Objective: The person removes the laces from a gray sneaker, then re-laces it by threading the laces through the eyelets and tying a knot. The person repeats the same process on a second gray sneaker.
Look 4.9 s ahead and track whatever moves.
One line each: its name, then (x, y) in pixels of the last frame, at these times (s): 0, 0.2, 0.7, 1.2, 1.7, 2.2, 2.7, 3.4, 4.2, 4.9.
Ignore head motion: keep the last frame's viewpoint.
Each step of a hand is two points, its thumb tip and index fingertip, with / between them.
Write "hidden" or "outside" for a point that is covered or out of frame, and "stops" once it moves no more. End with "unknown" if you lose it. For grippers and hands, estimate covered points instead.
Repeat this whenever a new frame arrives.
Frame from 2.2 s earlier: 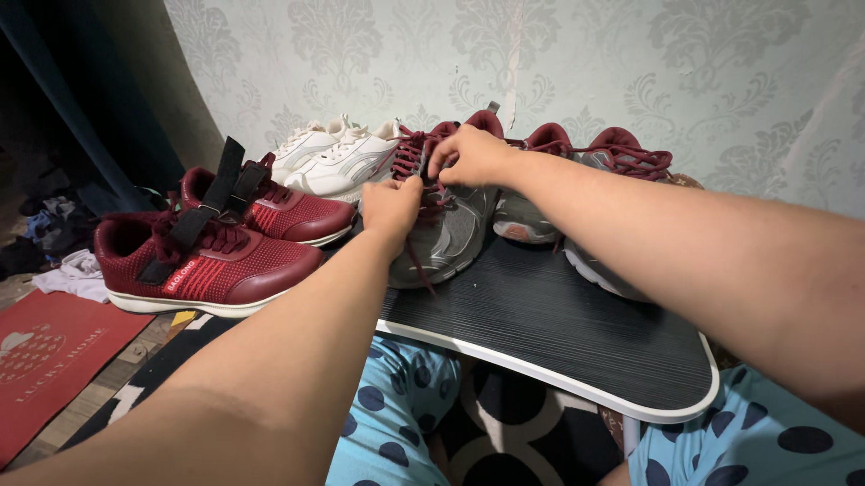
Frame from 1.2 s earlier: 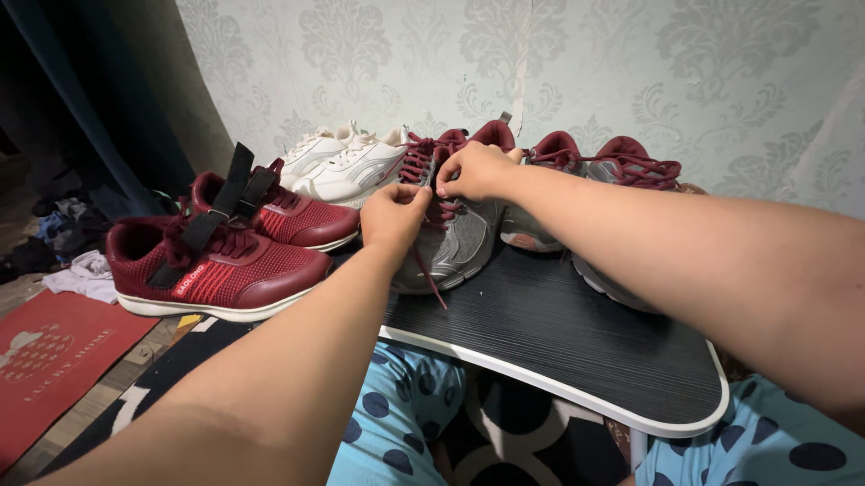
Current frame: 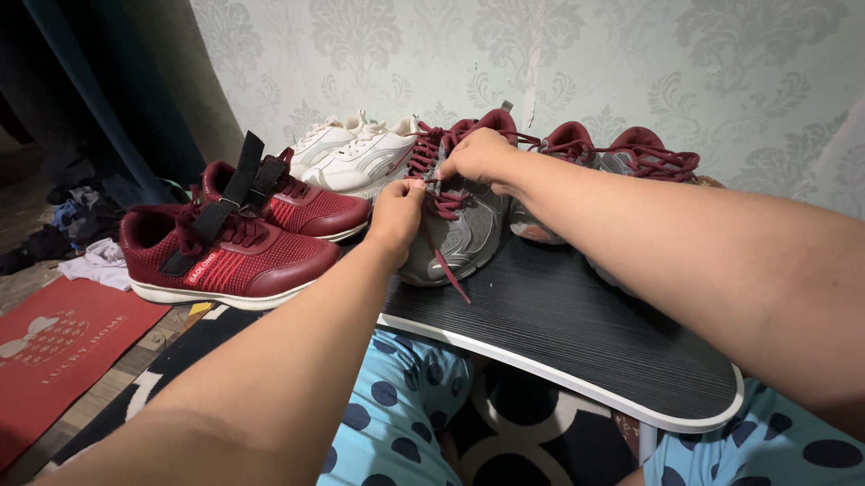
left hand: (421, 182)/(427, 191) (436, 177)/(422, 195) (446, 178)/(447, 192) (414, 192)/(417, 208) (431, 193)/(422, 194) (379, 218)/(376, 227) (438, 190)/(431, 186) (323, 194)/(317, 191) (422, 195)/(416, 193) (302, 177)/(298, 171)

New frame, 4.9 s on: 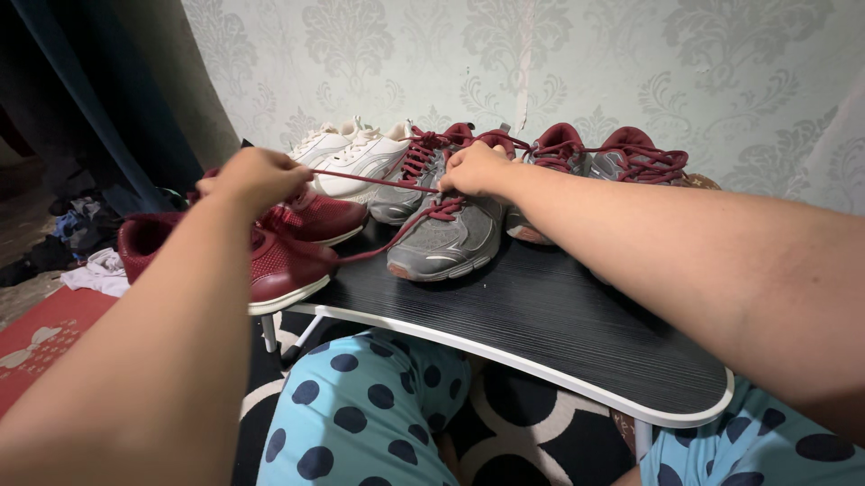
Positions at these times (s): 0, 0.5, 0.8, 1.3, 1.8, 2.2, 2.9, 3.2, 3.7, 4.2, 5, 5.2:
maroon shoelace: (427, 205) (448, 207) (448, 206) (445, 202) (441, 205) (451, 201) (429, 198) (432, 201) stops
left hand: (303, 181)/(300, 175) (445, 197)/(435, 202) (422, 182)/(427, 191) (386, 167)/(394, 184) (395, 158)/(403, 176) (392, 169)/(405, 176) (374, 178)/(397, 185) (377, 177)/(395, 182) (414, 180)/(418, 174) (425, 183)/(422, 181) (424, 180)/(418, 190) (421, 182)/(418, 192)
right hand: (439, 190)/(449, 187) (444, 196)/(452, 189) (440, 186)/(450, 182) (438, 181)/(443, 179) (477, 153)/(487, 141) (446, 215)/(461, 195) (429, 190)/(440, 196) (435, 189)/(442, 192) (447, 189)/(447, 183) (439, 190)/(441, 184) (423, 177)/(433, 185) (428, 174)/(438, 178)

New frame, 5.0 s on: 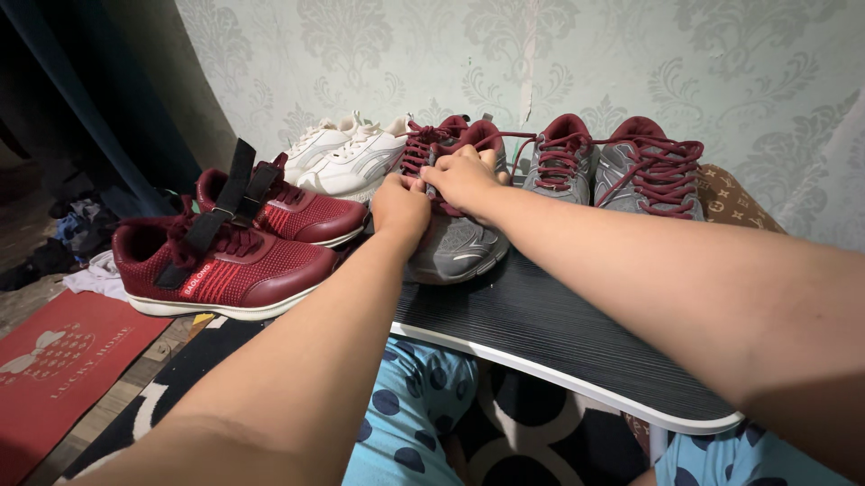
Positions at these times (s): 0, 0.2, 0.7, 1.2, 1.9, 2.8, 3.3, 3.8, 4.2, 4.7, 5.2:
gray sneaker with maroon lining: (456, 216) (455, 214) (458, 217) (460, 212) (468, 213) (459, 187) (485, 170) (469, 114) (459, 117) (475, 148) (472, 179)
maroon shoelace: (439, 203) (435, 201) (437, 212) (443, 206) (457, 196) (465, 158) (470, 147) (516, 117) (508, 133) (522, 128) (517, 160)
left hand: (423, 179)/(416, 189) (420, 181)/(417, 191) (423, 178)/(441, 187) (390, 157)/(410, 174) (479, 219)/(449, 195) (473, 121)/(472, 119) (472, 118)/(457, 125) (439, 91)/(453, 96) (452, 100)/(458, 100) (455, 91)/(474, 102) (475, 144)/(474, 150)
right hand: (421, 175)/(432, 182) (426, 172)/(437, 176) (438, 173)/(446, 178) (471, 152)/(470, 166) (474, 196)/(474, 192) (479, 163)/(471, 158) (468, 120)/(485, 127) (497, 84)/(493, 72) (488, 78)/(491, 74) (505, 85)/(500, 92) (501, 122)/(498, 129)

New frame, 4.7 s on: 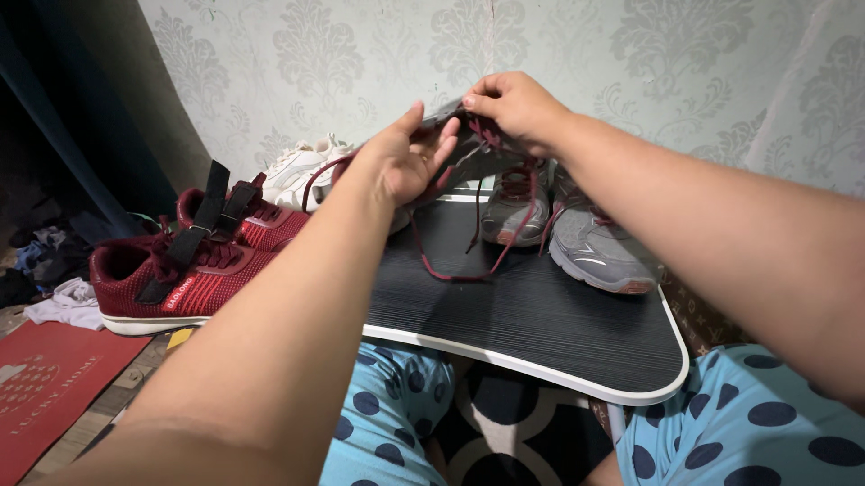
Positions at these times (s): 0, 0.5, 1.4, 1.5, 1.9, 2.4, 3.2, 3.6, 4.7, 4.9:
gray sneaker with maroon lining: (443, 155) (442, 183) (443, 194) (442, 192) (442, 195) (448, 188) (452, 194) (452, 197) (453, 190) (450, 191)
maroon shoelace: (484, 138) (482, 166) (481, 173) (479, 170) (474, 157) (475, 150) (487, 142) (479, 145) (478, 138) (473, 142)
left hand: (424, 106)/(441, 115) (443, 151)/(442, 157) (435, 166)/(443, 156) (435, 158)/(442, 150) (442, 149)/(444, 139) (435, 147)/(438, 138) (447, 148)/(449, 138) (443, 148)/(443, 139) (435, 144)/(434, 135) (433, 144)/(433, 135)
right hand: (467, 100)/(464, 106) (467, 133)/(464, 139) (460, 159)/(463, 158) (457, 152)/(462, 153) (470, 122)/(483, 129) (451, 136)/(445, 130) (504, 79)/(516, 75) (460, 141)/(448, 136) (470, 97)/(445, 89) (453, 134)/(444, 131)

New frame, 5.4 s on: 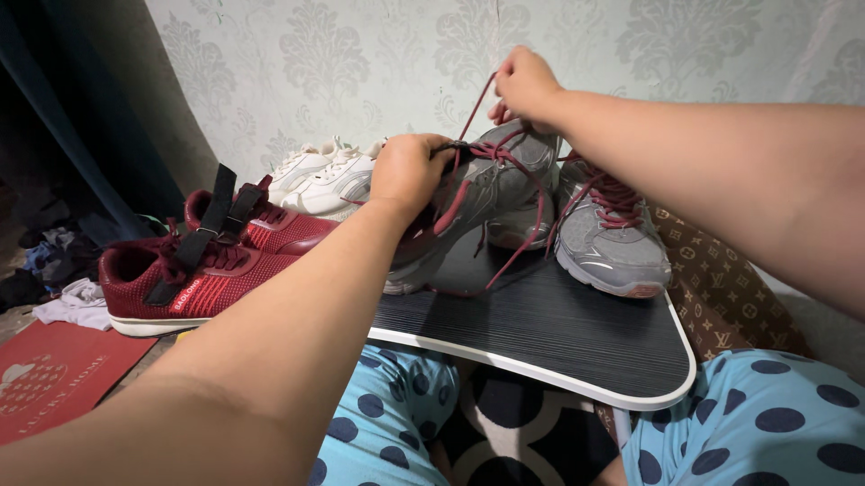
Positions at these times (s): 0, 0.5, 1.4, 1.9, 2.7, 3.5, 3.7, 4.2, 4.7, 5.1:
gray sneaker with maroon lining: (464, 200) (463, 202) (459, 204) (458, 201) (453, 194) stops
maroon shoelace: (489, 150) (492, 155) (480, 155) (479, 149) (476, 137) (444, 150) (445, 149) (468, 138) stops
left hand: (454, 152)/(451, 143) (456, 158)/(457, 148) (446, 150)/(445, 143) (442, 150)/(441, 143) (438, 143)/(435, 138) (425, 144)/(422, 137) (427, 143)/(426, 136) (427, 141)/(426, 133) (430, 140)/(430, 133) (439, 143)/(439, 134)
right hand: (501, 77)/(498, 82) (541, 73)/(541, 73) (460, 125)/(458, 125) (479, 84)/(490, 66) (460, 83)/(458, 82) (438, 165)/(449, 163) (436, 169)/(445, 168) (477, 92)/(488, 86) (462, 133)/(454, 125) (471, 112)/(484, 104)

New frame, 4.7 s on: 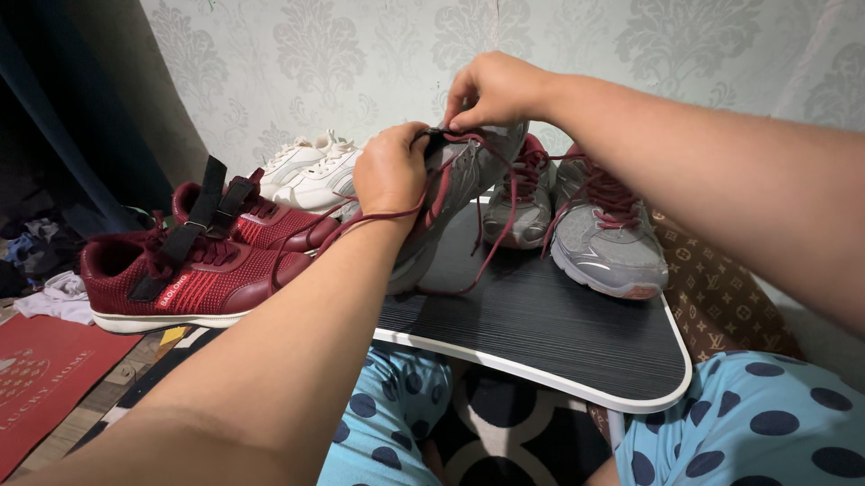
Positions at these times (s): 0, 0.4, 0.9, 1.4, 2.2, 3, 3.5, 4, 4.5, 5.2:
maroon shoelace: (462, 138) (466, 136) (468, 143) (465, 132) (471, 128) (485, 144) (484, 131) stops
left hand: (424, 136)/(424, 128) (433, 139)/(433, 130) (431, 139)/(433, 133) (429, 140)/(431, 132) (434, 140)/(435, 132) (444, 146)/(446, 140) (438, 143)/(438, 133) stops
right hand: (457, 129)/(449, 121) (467, 108)/(480, 101) (458, 128)/(444, 130) (483, 73)/(498, 66) (480, 89)/(475, 85) (482, 137)/(471, 136) (534, 64)/(543, 58) (473, 118)/(443, 112) (470, 85)/(466, 88) (468, 121)/(453, 120)

